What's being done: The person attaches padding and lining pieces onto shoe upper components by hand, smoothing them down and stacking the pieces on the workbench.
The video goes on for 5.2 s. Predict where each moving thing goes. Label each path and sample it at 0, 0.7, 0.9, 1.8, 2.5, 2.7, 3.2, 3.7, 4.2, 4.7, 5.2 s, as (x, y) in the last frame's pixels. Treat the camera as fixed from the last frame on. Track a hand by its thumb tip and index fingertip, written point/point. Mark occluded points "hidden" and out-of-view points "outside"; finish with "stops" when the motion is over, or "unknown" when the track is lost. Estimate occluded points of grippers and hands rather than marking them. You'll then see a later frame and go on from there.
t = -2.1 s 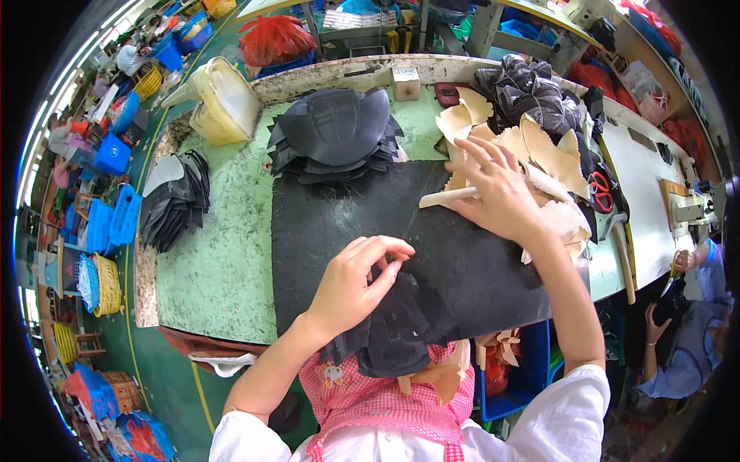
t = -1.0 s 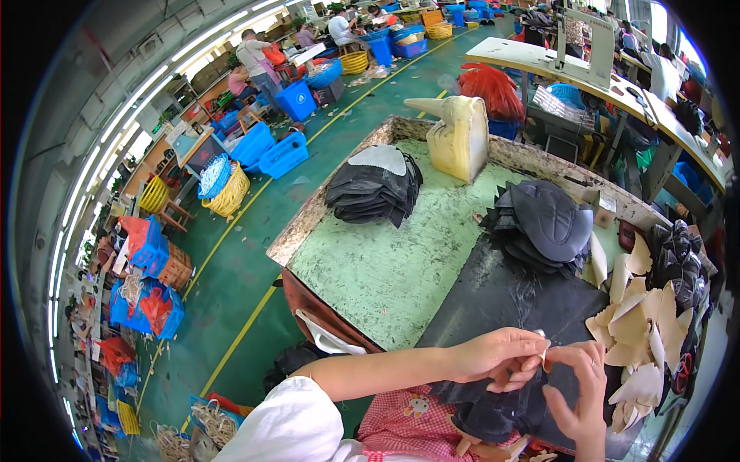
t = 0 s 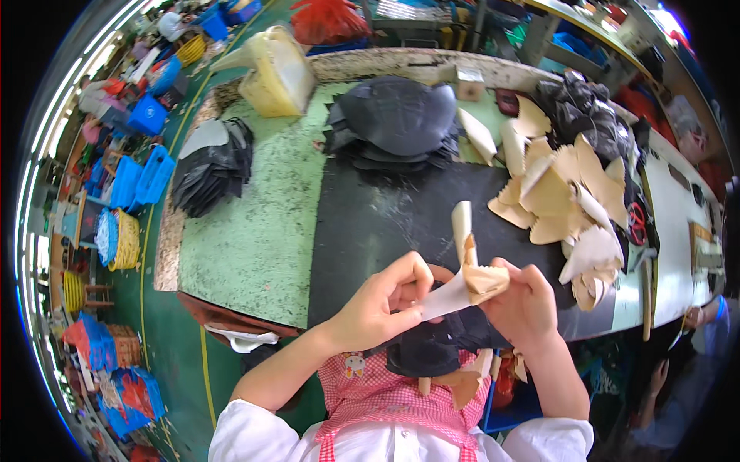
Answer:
white serrated lining piece: (453, 289) (452, 303) (430, 309) (440, 321) (420, 292) (422, 293) (420, 283) (435, 285) (427, 288) (428, 286) (425, 294)
tan backing paper: (486, 281) (514, 294) (560, 335) hidden hidden hidden hidden hidden hidden hidden hidden
left hand: (425, 309)/(427, 296) (398, 317)/(448, 294) (381, 328)/(428, 305) (412, 320)/(404, 321) (406, 286)/(390, 292) (406, 291)/(390, 298) (446, 357)/(443, 295) (442, 352)/(451, 299) (376, 318)/(416, 308) (379, 322)/(396, 309) (404, 152)/(413, 117)
right hand: (516, 268)/(499, 274) (550, 266)/(543, 268) (567, 292)/(568, 294) (458, 311)/(471, 302) (439, 278)/(451, 267) (439, 280)/(452, 269) (447, 282)/(450, 262) (477, 296)/(487, 288) (455, 321)/(442, 298) (454, 317)/(440, 296) (532, 188)/(525, 171)

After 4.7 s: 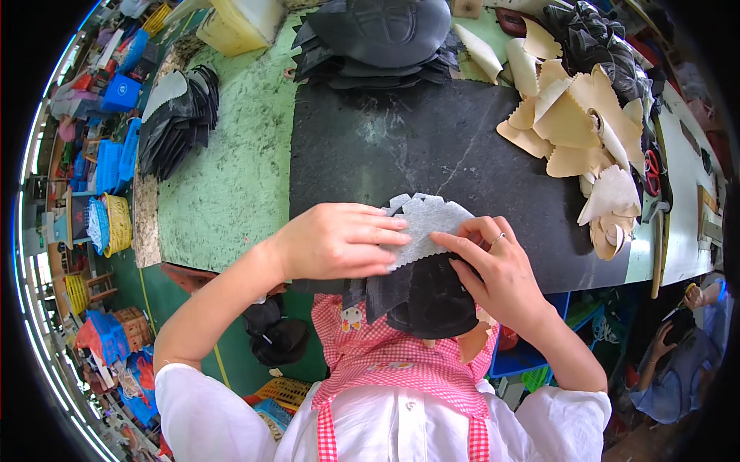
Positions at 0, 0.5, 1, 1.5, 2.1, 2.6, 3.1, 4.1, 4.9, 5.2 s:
white serrated lining piece: hidden hidden (498, 154) (422, 134) (491, 188) (507, 192) (434, 174) (492, 269) (443, 291) (438, 308)
black shoe upper: (379, 29) (380, 30) (379, 26) (406, 69) (431, 291) stops
black shoe upper: hidden hidden hidden (394, 128) (415, 106) stops
left hand: (372, 272)/(390, 257) (387, 73)/(396, 33) (389, 62)/(388, 49) (366, 68)/(366, 72) (430, 214)/(421, 226) (457, 247)/(446, 284) (461, 259)/(452, 254) (442, 278)/(469, 289) (386, 315)/(457, 274) (391, 335)/(455, 288)
right hand: (458, 263)/(440, 240) (543, 116)/(535, 96) (512, 173)/(514, 156) (435, 160)/(431, 139) (484, 241)/(477, 242) (477, 243)/(494, 245) (474, 271)/(471, 253) (549, 225)/(537, 236) (534, 305)/(545, 271) (472, 315)/(491, 303)

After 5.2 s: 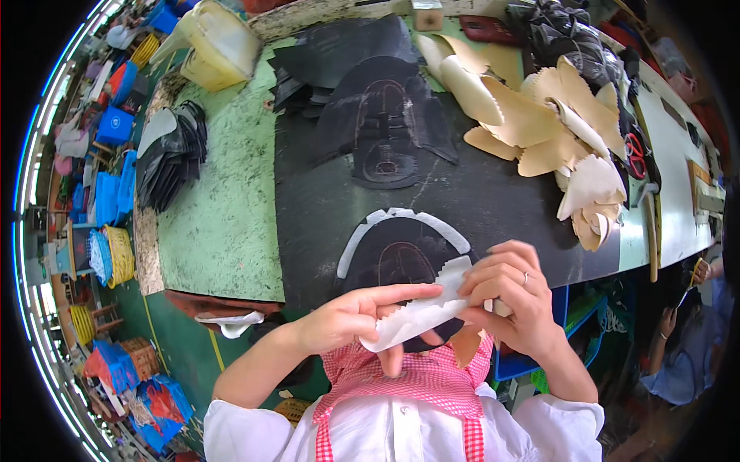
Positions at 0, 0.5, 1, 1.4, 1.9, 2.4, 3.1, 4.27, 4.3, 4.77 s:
white serrated lining piece: (422, 312) (406, 301) (401, 270) (392, 257) (413, 246) (425, 246) (425, 246) hidden hidden hidden
white serrated lining piece: hidden hidden hidden hidden hidden hidden hidden (469, 225) (470, 225) (486, 161)
rolled cream lining pieces: (582, 129) (582, 129) (582, 129) (582, 129) (582, 129) (575, 123) (535, 149) (499, 244) (503, 244) (503, 193)
left hand: (376, 341)/(438, 292) (304, 266)/(409, 279) (385, 258)/(363, 263) (382, 245)/(358, 248) (432, 310)/(449, 255) (422, 265)/(436, 245) (418, 232)/(430, 207) (464, 175)/(464, 200) (463, 174)/(465, 199) (499, 182)/(485, 176)
right hand: (457, 316)/(473, 302) (443, 294)/(457, 282) (420, 250)/(432, 236) (413, 234)/(420, 220) (502, 240)/(498, 218) (575, 135)/(577, 108) (531, 156)/(547, 130) (484, 225)/(480, 213) (489, 223)/(480, 213) (495, 184)/(504, 158)

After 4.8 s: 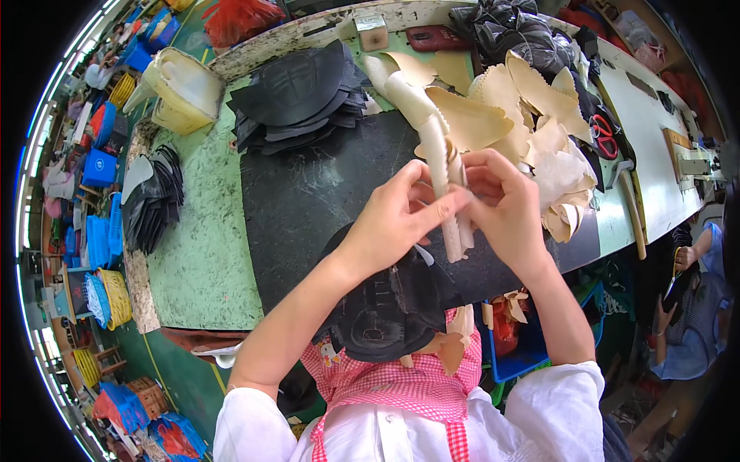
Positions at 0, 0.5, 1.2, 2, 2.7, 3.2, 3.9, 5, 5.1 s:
white serrated lining piece: (439, 173) (423, 151) (347, 89) (311, 126) (362, 207) (383, 209) (431, 304) (361, 263) (360, 255)
tan backing paper: hidden hidden hidden hidden hidden hidden (490, 281) (475, 242) (475, 242)
rolled cream lining pieces: (460, 202) (444, 181) (405, 145) (384, 202) (421, 175) stops
left hand: (453, 192)/(442, 187) (399, 149)/(399, 155) (331, 103)/(326, 109) (283, 190)/(292, 223) (377, 260)/(383, 268) (424, 268)/(404, 266) (381, 326)/(443, 286) (354, 253)/(343, 270) (353, 246)/(345, 264)
right hand: (451, 195)/(458, 167) (464, 171)/(455, 128) (388, 194)/(400, 130) (402, 234)/(400, 165) (399, 266)/(399, 249) (429, 278)/(427, 266) (506, 217)/(505, 229) (401, 257)/(416, 249) (397, 245)/(415, 239)

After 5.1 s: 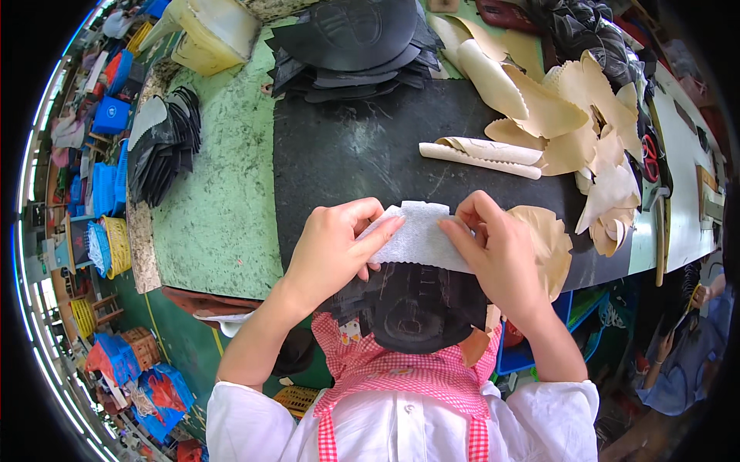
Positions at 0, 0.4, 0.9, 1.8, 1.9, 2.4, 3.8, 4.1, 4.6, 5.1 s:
rolled cream lining pieces: (482, 156) (482, 156) (482, 156) (482, 156) (482, 156) (470, 142) (512, 135) stops
white serrated lining piece: hidden hidden hidden hidden hidden hidden hidden hidden (490, 65) (581, 213)
black shoe upper: (349, 32) (349, 32) (349, 32) (349, 32) (349, 32) (349, 32) (407, 118) (399, 104) (425, 269) (443, 284)
black shoe upper: hidden hidden hidden hidden hidden hidden (409, 161) (385, 161) (406, 96) (406, 96)
left hand: (399, 221)/(384, 238) (370, 229)/(347, 227) (439, 310)/(461, 244) (351, 268)/(372, 255) (351, 270)/(367, 255) (389, 199)/(404, 146) (390, 148)/(399, 130) (367, 93)/(362, 89) (375, 184)/(371, 180) (480, 117)/(535, 95)
right hand: (447, 227)/(467, 224) (446, 227)/(462, 220) (492, 267)/(491, 232) (470, 277)/(461, 258) (467, 275)/(461, 255) (489, 163)/(492, 134) (417, 176)/(409, 171) (398, 172)/(392, 148) (499, 77)/(520, 64) (562, 215)/(568, 201)

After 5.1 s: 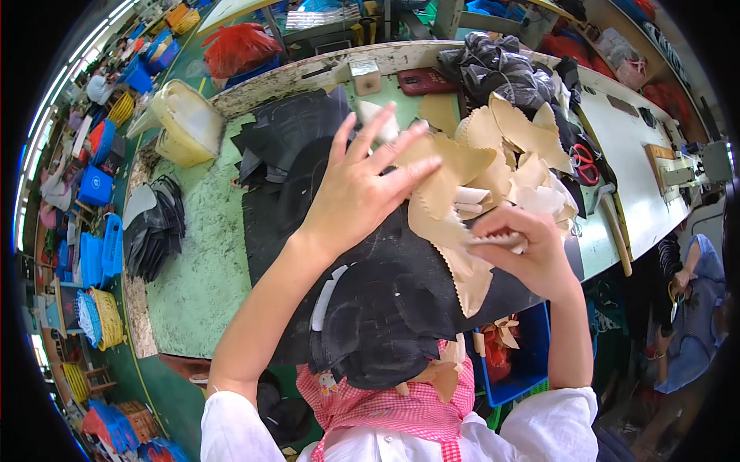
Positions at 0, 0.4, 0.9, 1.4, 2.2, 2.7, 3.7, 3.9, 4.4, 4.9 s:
white serrated lining piece: (495, 240) (540, 215) (493, 229) (613, 252) (367, 241) (373, 241) (436, 281) (434, 282) (436, 277) (424, 307)
white serrated lining piece: (439, 196) (471, 203) (442, 264) (440, 193) (464, 226) stops
left hand: (396, 186)/(434, 156) (476, 187)/(479, 178) (453, 234)/(452, 227) (436, 182)/(439, 175) (350, 256)/(353, 280) (407, 310)/(402, 310) (412, 334)/(396, 352) (402, 328)/(393, 347) (404, 340)/(399, 337) (406, 334)/(402, 335)
right hand: (477, 247)/(480, 234) (584, 214)/(574, 207) (510, 235)/(539, 185) (644, 231)/(641, 223) (472, 304)/(474, 297) (427, 310)/(423, 298) (421, 340)/(418, 332) (419, 336)/(417, 329) (422, 337)/(419, 327) (456, 324)/(454, 319)

